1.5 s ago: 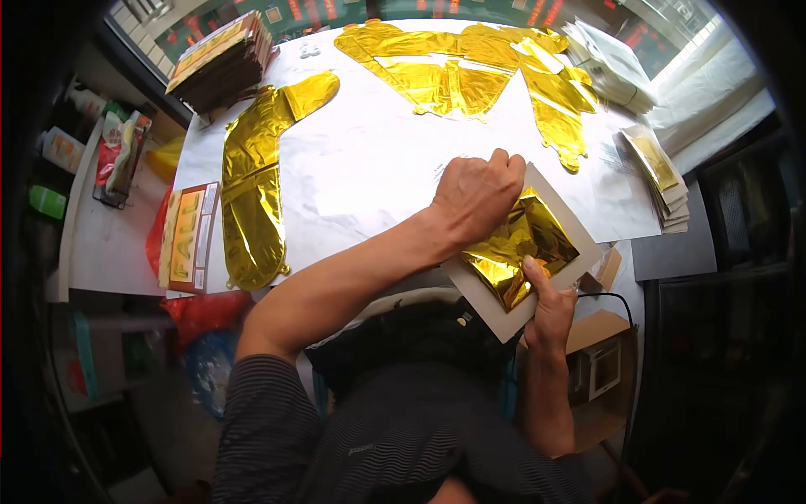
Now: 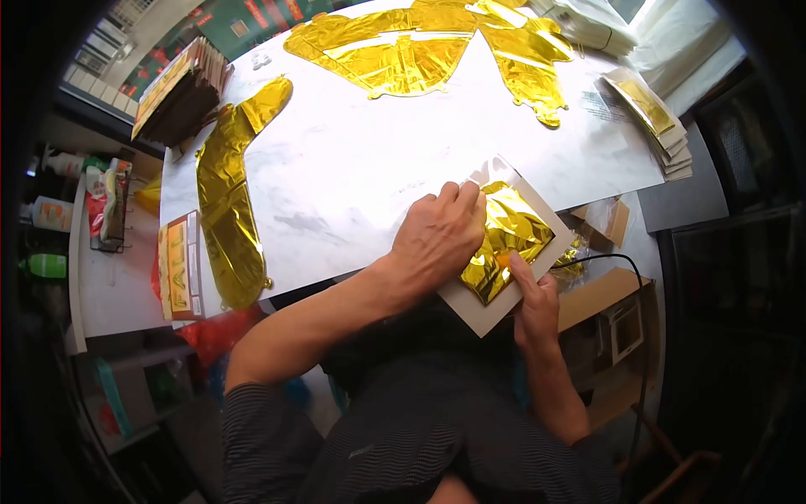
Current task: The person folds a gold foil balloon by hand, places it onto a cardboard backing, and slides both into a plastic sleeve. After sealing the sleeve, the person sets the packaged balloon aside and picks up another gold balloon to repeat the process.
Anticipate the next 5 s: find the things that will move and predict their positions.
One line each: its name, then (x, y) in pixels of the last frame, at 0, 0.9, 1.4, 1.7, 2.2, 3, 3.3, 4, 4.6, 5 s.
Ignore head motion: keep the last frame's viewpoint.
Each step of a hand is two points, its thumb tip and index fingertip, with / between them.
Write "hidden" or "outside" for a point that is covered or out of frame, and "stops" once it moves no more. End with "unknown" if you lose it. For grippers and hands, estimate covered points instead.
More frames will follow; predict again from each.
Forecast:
cardboard backing with folded gold balloon: (496, 244) (494, 242) (470, 237) (467, 238) (458, 233) (450, 232) (446, 224) (445, 228) (437, 231) (432, 233)
clear plastic sleeve: (435, 183) (435, 182) (414, 173) (414, 171) (426, 160) stops
left hand: (464, 225)/(475, 193) (447, 235)/(454, 202) (458, 239)/(449, 228) (464, 235)/(456, 226) (454, 243)/(457, 226) (445, 245)/(449, 232) (440, 255)/(457, 230) (464, 322)/(470, 300) (415, 284)/(430, 285) (432, 283)/(454, 291)
right hand: (513, 257)/(510, 245) (506, 266)/(499, 266) (491, 260)/(482, 261) (494, 262)/(487, 269) (487, 264)/(480, 278) (487, 268)/(481, 282) (479, 262)/(474, 277) (515, 259)/(515, 237) (483, 263)/(479, 251) (483, 271)/(480, 266)

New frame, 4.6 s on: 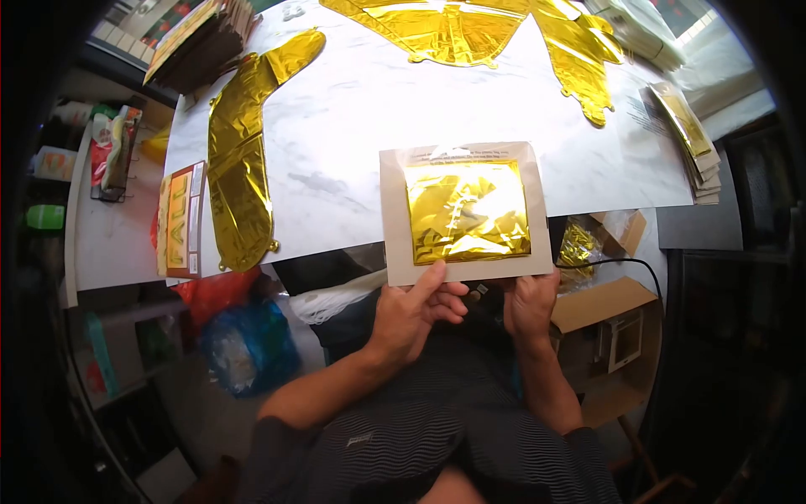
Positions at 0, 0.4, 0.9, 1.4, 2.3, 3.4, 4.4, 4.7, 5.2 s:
cardboard backing with folded gold balloon: (467, 212) (462, 213) (467, 215) (472, 213) (466, 214) (448, 214) (433, 220) (431, 222) (424, 226)
clear plastic sleeve: (462, 132) (462, 132) (462, 132) (477, 146) (463, 170) (441, 197) (434, 213) (434, 218) (427, 223)
left hand: (437, 265)/(452, 269) (456, 267)/(477, 279) (451, 263)/(476, 277) (452, 258)/(479, 277) (457, 265)/(472, 282) (429, 282)/(441, 277) (443, 128)/(443, 139) (423, 126)/(436, 135) (406, 141)/(417, 146)
right hand: (511, 253)/(507, 240) (509, 261)/(506, 255) (510, 275)/(504, 268) (502, 288)/(493, 278) (496, 278)/(483, 283) (482, 272)/(470, 276) (474, 274)/(465, 280) stops

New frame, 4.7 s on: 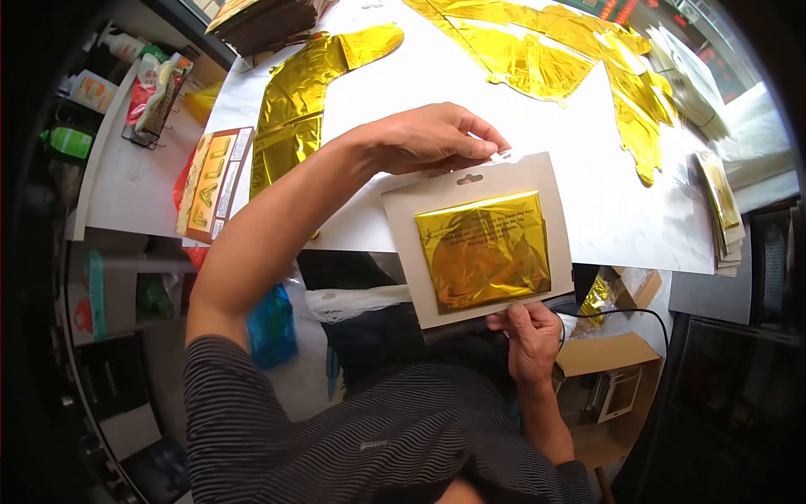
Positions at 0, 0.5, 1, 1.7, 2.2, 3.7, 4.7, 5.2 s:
cardboard backing with folded gold balloon: (481, 246) (474, 248) (475, 248) (478, 219) (461, 206) (447, 163) (407, 150) (449, 168)
clear plastic sleeve: (481, 242) (474, 246) (474, 247) (477, 220) (462, 209) (452, 163) (396, 144) (451, 169)
left hand: (496, 150)/(503, 161) (477, 160)/(484, 167) (505, 156)/(508, 167) (515, 126)/(496, 145) (535, 111)/(530, 133) (412, 220)/(416, 199) (379, 209)/(377, 192) (385, 206)/(389, 194)
right hand: (512, 305)/(501, 309) (508, 304)/(499, 306) (507, 303)/(498, 300) (511, 274)/(498, 279) (506, 259)/(489, 265) (413, 15)/(422, 19) (344, 21)/(360, 9) (487, 15)/(494, 19)

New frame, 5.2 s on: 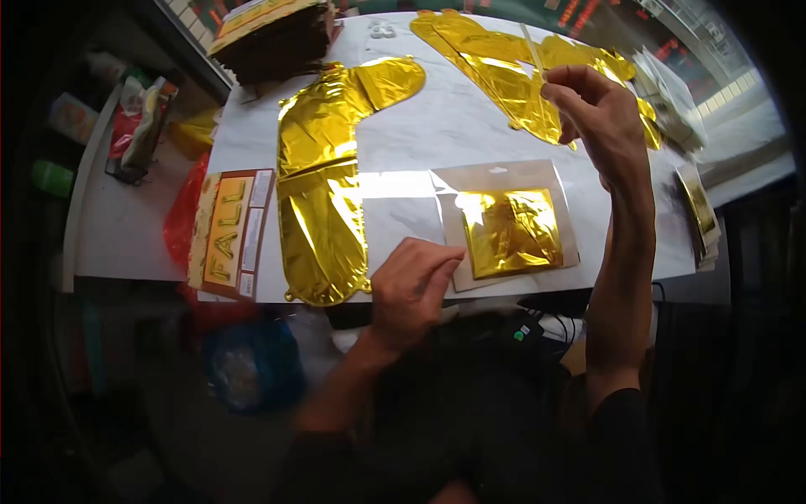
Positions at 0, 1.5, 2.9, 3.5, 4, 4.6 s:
thin translucent straw: (534, 54) (572, 270) hidden hidden hidden hidden
thin adhesive liner strip: hidden hidden hidden hidden (559, 275) (487, 359)
left hand: (450, 261)/(456, 251) (541, 289)/(569, 241) (548, 287)/(567, 253) (543, 288)/(569, 252) (544, 277)/(568, 253) (548, 278)/(573, 244)
right hand: (545, 86)/(544, 85) (578, 275)/(587, 269) (585, 298)/(591, 291) (577, 283)/(587, 279) (575, 280)/(583, 280) (530, 413)/(535, 405)

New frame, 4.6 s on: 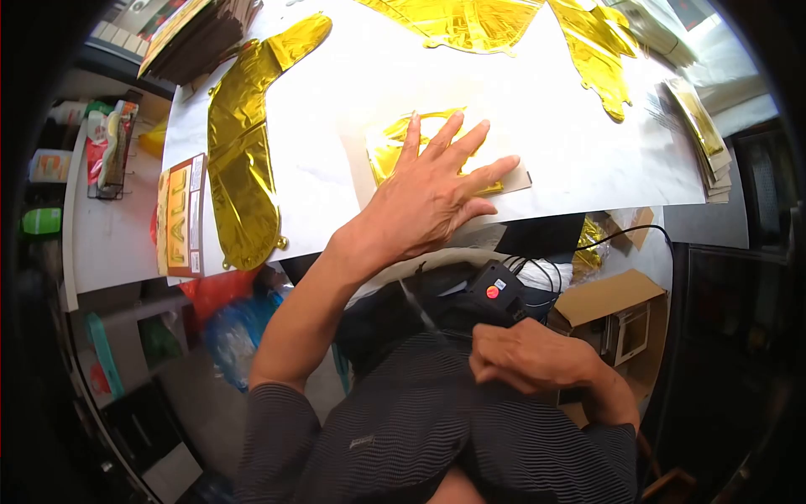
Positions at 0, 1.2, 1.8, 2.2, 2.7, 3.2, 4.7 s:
cardboard backing with folded gold balloon: (432, 151) (424, 158) (422, 152) (421, 151) (422, 147) (422, 143) (406, 148)
clear plastic sleeve: (432, 151) (424, 158) (420, 152) (421, 151) (422, 145) (421, 140) (405, 145)
left hand: (487, 206)/(514, 160) (402, 245)/(407, 205) (392, 235)/(398, 223) (384, 218)/(386, 209) (381, 217)/(382, 200) (384, 216)/(388, 194) (425, 279)/(422, 196)
right hand: (481, 379)/(487, 370) (518, 238)/(521, 225) (514, 229)/(527, 192) (527, 197)/(530, 192) (520, 188)/(526, 186) (513, 163)/(524, 160) (460, 73)/(470, 57)

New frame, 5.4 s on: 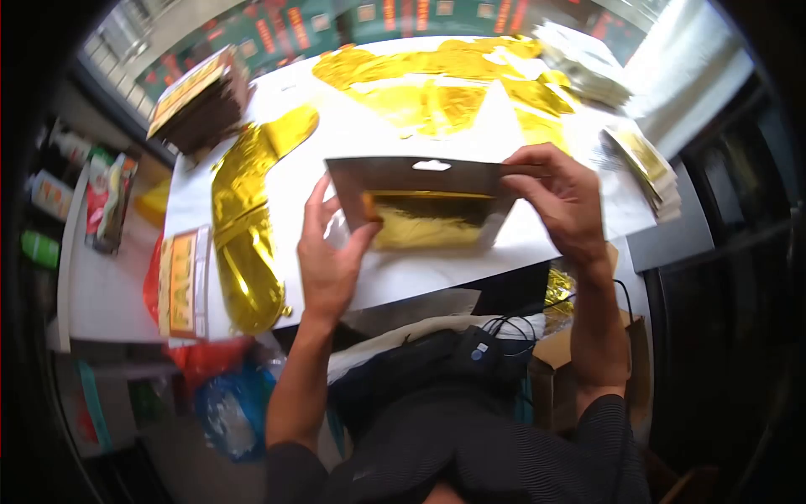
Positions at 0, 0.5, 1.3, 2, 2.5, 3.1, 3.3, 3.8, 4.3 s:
cardboard backing with folded gold balloon: (426, 205) (608, 130) (635, 150) (623, 133) stops
clear plastic sleeve: (426, 203) (608, 130) (635, 150) (623, 133) stops
left hand: (375, 226)/(335, 179) (451, 235)/(427, 180) (439, 243)/(428, 196) (452, 244)/(444, 205) (449, 221)/(435, 180) (418, 106)/(417, 99) (412, 107)/(409, 104) (418, 94)/(410, 95) (414, 98)/(404, 96)
right hand: (508, 181)/(505, 162) (654, 150)/(644, 147) (675, 164)/(691, 175) (445, 136)/(446, 132) (457, 132)/(441, 112) (447, 115)/(444, 108) (440, 105)/(441, 107) (437, 105)/(446, 108) (437, 92)/(440, 98)

